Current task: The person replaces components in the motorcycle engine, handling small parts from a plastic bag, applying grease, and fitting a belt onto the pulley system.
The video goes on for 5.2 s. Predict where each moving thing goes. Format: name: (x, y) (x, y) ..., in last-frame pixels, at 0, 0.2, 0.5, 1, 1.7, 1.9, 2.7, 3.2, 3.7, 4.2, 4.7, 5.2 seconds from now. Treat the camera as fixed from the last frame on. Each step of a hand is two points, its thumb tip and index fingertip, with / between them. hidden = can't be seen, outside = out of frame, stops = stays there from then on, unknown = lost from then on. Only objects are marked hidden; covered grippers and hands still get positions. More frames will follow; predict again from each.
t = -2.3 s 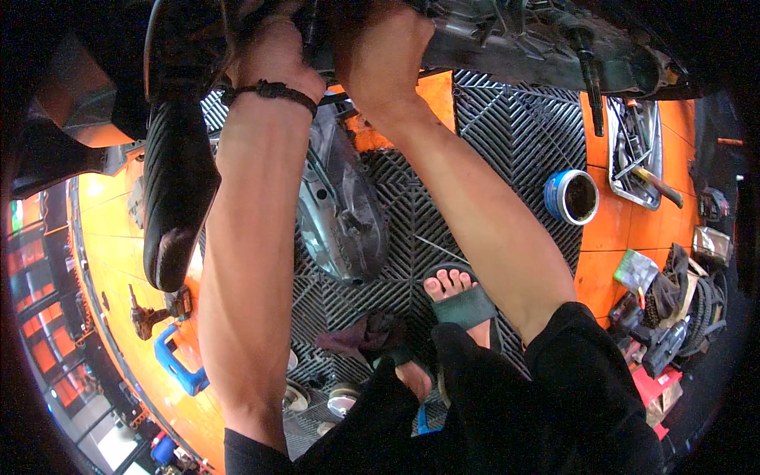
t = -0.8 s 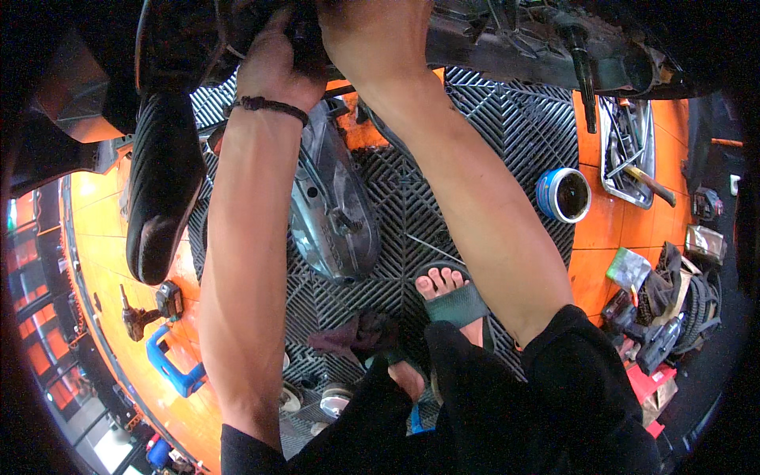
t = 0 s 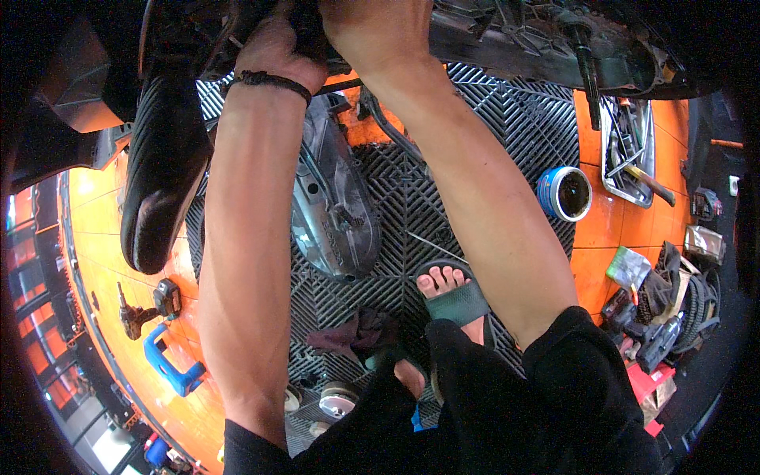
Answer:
left hand: outside outside outside outside outside (301, 3)/outside (290, 17)/(292, 8) (260, 64)/(227, 64) outside outside (294, 1)/outside (293, 6)/outside
right hand: outside outside outside outside (345, 0)/outside (336, 0)/outside outside (322, 8)/(329, 6) (319, 4)/(320, 4) outside outside outside

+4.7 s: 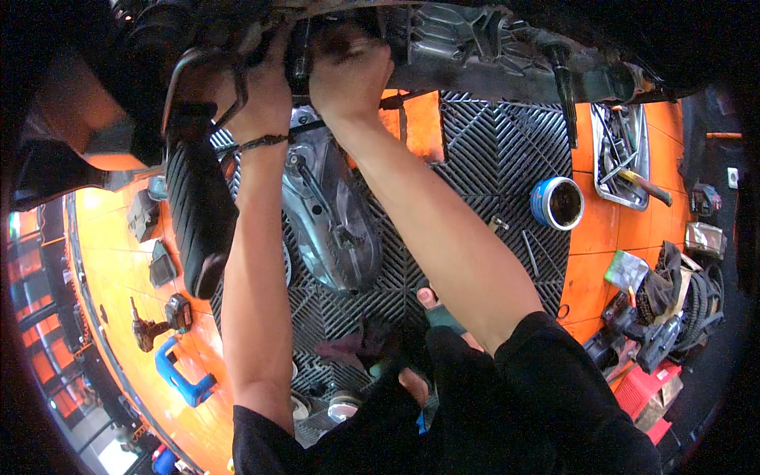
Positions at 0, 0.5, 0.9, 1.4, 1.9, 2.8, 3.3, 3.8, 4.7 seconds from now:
left hand: (289, 36)/(255, 20) (288, 41)/(252, 31) (288, 39)/(249, 31) (290, 33)/(251, 27) (281, 36)/(187, 49) (286, 37)/(250, 17) (283, 36)/(234, 21) (275, 33)/(222, 26) (293, 37)/(253, 27)
right hand: (323, 33)/(323, 30) (331, 32)/(333, 32) (326, 21)/(324, 26) (328, 24)/(331, 33) (331, 12)/outside (337, 35)/(337, 22) (326, 26)/(328, 18) (319, 31)/(320, 20) (326, 41)/(334, 42)

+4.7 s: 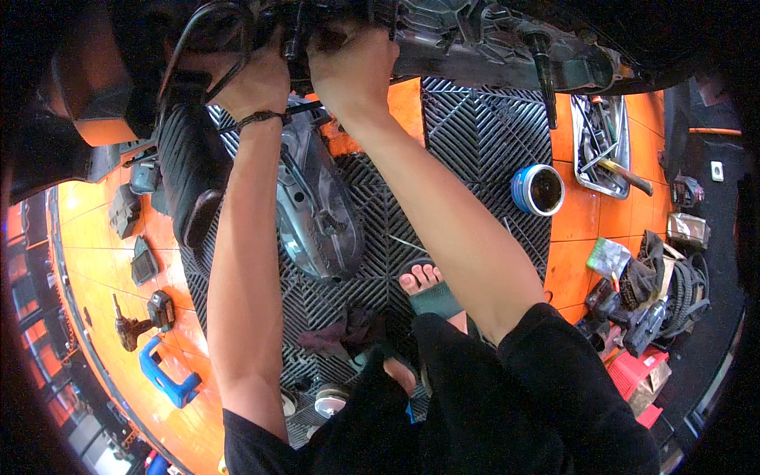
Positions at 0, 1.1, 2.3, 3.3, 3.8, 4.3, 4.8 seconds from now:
dark maroon rag: (344, 334) (337, 352) hidden (310, 357) (276, 339) stops
left hand: (281, 25)/(242, 15) (340, 352)/(330, 347) (351, 354)/(338, 330) (292, 354)/(298, 338) (320, 351)/(319, 336) (381, 341)/(380, 332) (371, 341)/(371, 330)
right hand: (314, 27)/(321, 29) (349, 356)/(339, 338) (323, 71)/(334, 59) (391, 328)/(378, 293) (555, 215)/(556, 185) (544, 215)/(538, 188) (320, 58)/(319, 19)

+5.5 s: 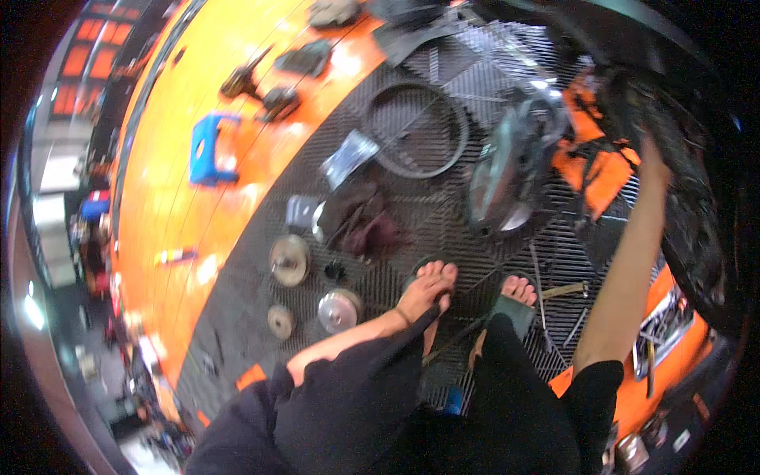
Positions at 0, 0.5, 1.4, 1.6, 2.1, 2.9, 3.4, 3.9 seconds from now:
dark maroon rag: (360, 222) (362, 220) (445, 248) (442, 241) (416, 230) (451, 239) stops
silver variator pulley with sleeve: (340, 311) (340, 311) (340, 311) (340, 311) (340, 311) (344, 305) (414, 260) (618, 137)
left hand: (444, 298)/(451, 288) (358, 245)/(340, 222) (431, 249)/(420, 248) (427, 244)/(417, 243) (383, 269)/(377, 246) (362, 320)/(327, 301) (388, 246)/(391, 241) (602, 110)/(600, 124)
right hand: (638, 120)/(653, 111) (661, 102)/(649, 86) (445, 253)/(438, 244) (447, 240)/(444, 237) (434, 246)/(446, 257) (422, 278)/(431, 272) (424, 283)/(424, 258) (612, 152)/(624, 134)

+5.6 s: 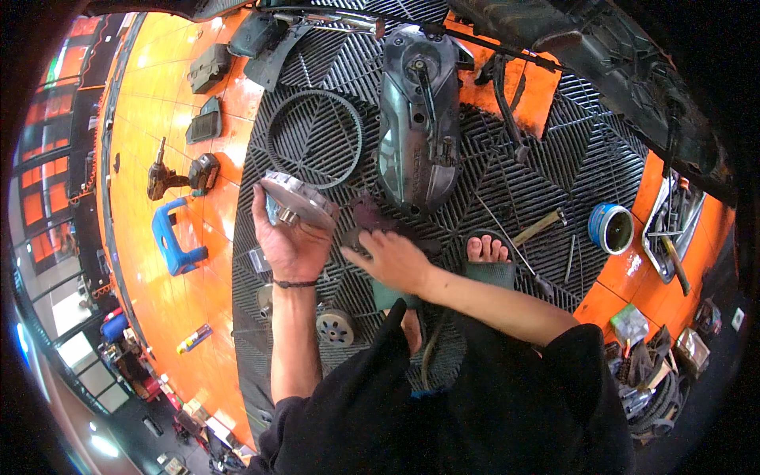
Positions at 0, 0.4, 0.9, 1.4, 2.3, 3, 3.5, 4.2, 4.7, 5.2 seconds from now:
silver variator pulley with sleeve: (297, 201) (346, 203) (469, 84) (510, 6) outside outside outside stops
black toothed drive belt: (315, 139) (315, 139) (315, 139) (315, 139) (315, 139) (315, 139) (315, 139) (315, 139) (301, 161) (367, 245)
left hand: (251, 191)/(291, 187) (297, 187)/(332, 179) (389, 65)/(428, 57) (460, 32)/(470, 36) outside outside (308, 249)/(296, 246) (317, 213)/(304, 194) (314, 223)/(311, 210) (305, 245)/(331, 224)
right hand: (364, 260)/(356, 247) (382, 266)/(388, 255) (476, 115)/(482, 81) (501, 32)/(517, 0) (490, 178)/(500, 154) (449, 220)/(447, 205) (437, 266)/(445, 259) (471, 247)/(483, 245) (438, 196)/(430, 187) (388, 274)/(382, 250)

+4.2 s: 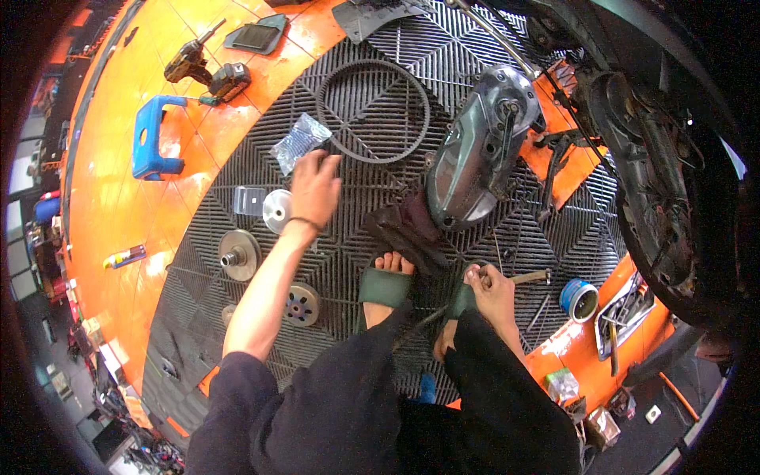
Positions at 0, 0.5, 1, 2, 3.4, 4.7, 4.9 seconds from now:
black toothed drive belt: (373, 112) (369, 125) (403, 236) (394, 223) (526, 224) (616, 145) (612, 145)
left hand: (334, 181)/(332, 157) (354, 191)/(363, 177) (328, 209)/(354, 199) (374, 228)/(371, 220) (437, 222)/(435, 200) (375, 256)/(373, 245) (373, 257)/(371, 246)
right hand: (470, 272)/(478, 275) (494, 220)/(478, 209) (457, 272)/(449, 247) (495, 250)/(513, 225) (549, 246)/(548, 244) (657, 191)/(643, 175) (656, 190)/(644, 176)

